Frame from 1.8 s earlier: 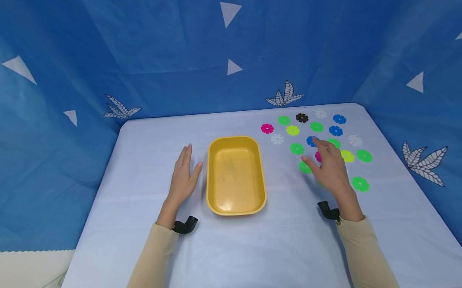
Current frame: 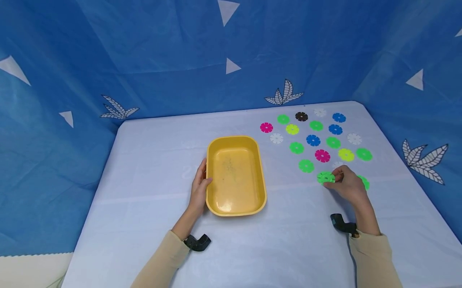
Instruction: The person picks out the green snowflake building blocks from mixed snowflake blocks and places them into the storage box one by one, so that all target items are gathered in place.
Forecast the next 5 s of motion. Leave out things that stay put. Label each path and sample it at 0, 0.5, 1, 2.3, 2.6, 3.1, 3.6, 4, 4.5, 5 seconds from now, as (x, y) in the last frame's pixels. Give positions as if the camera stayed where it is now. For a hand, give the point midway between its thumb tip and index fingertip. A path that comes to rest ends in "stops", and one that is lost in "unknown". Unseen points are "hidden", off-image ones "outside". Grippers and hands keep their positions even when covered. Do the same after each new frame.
green snowflake block: (326, 178) (316, 169) (257, 148) (223, 156) stops
right hand: (332, 181) (323, 169) (263, 147) (227, 155) (226, 156) (246, 148) (306, 153) (315, 163) (313, 166) (312, 169)

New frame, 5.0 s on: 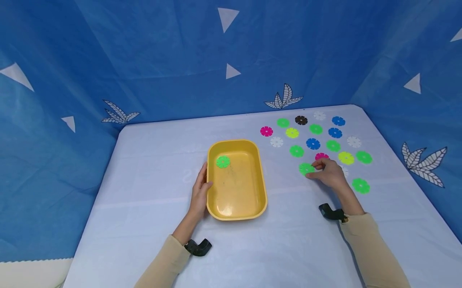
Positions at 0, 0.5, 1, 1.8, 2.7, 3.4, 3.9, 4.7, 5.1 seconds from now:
green snowflake block: (307, 169) (308, 169) (286, 158) (229, 166) (224, 174) stops
right hand: (312, 172) (314, 170) (292, 159) (234, 166) (227, 175) (227, 175) (227, 172) (293, 147) (304, 149)

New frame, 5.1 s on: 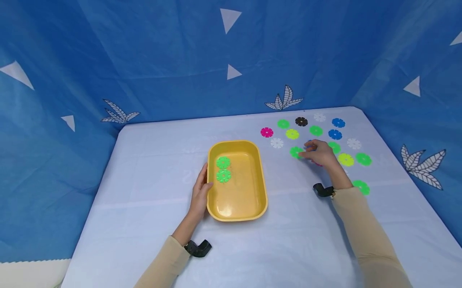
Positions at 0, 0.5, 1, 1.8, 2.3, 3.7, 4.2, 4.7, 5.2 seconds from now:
green snowflake block: (297, 152) (297, 152) (296, 152) (284, 150) (250, 163) (226, 189) stops
right hand: (304, 150) (301, 154) (302, 155) (291, 150) (256, 162) (230, 190) (229, 190) (228, 186) (273, 125)

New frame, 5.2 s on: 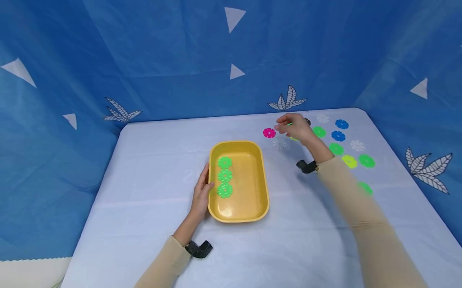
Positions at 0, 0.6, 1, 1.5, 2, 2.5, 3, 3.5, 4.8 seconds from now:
green snowflake block: (286, 125) (286, 125) (286, 125) (284, 124) (284, 123) (283, 123) (270, 130) (240, 177) (227, 207)
right hand: (276, 125) (292, 117) (291, 124) (289, 126) (290, 125) (290, 120) (277, 129) (247, 175) (232, 206)

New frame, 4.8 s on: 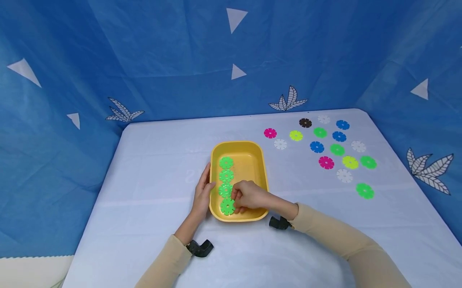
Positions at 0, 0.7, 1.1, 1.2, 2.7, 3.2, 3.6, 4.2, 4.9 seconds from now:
green snowflake block: (320, 133) (320, 133) (320, 133) (320, 133) (319, 131) (318, 129) (300, 133) (257, 166) (242, 198)
right hand: (233, 206) (233, 204) (237, 193) (246, 181) (324, 132) (326, 127) (306, 129) (259, 162) (243, 195)

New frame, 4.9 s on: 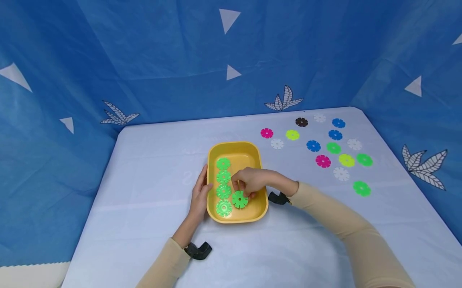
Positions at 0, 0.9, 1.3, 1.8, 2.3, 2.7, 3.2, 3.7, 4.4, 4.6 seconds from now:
green snowflake block: (334, 148) (334, 148) (334, 148) (334, 148) (334, 148) (334, 148) (333, 147) (333, 146) (292, 145) (272, 152)
right hand: (241, 196) (243, 201) (239, 194) (274, 164) (340, 139) (340, 145) (339, 148) (342, 144) (298, 142) (277, 148)

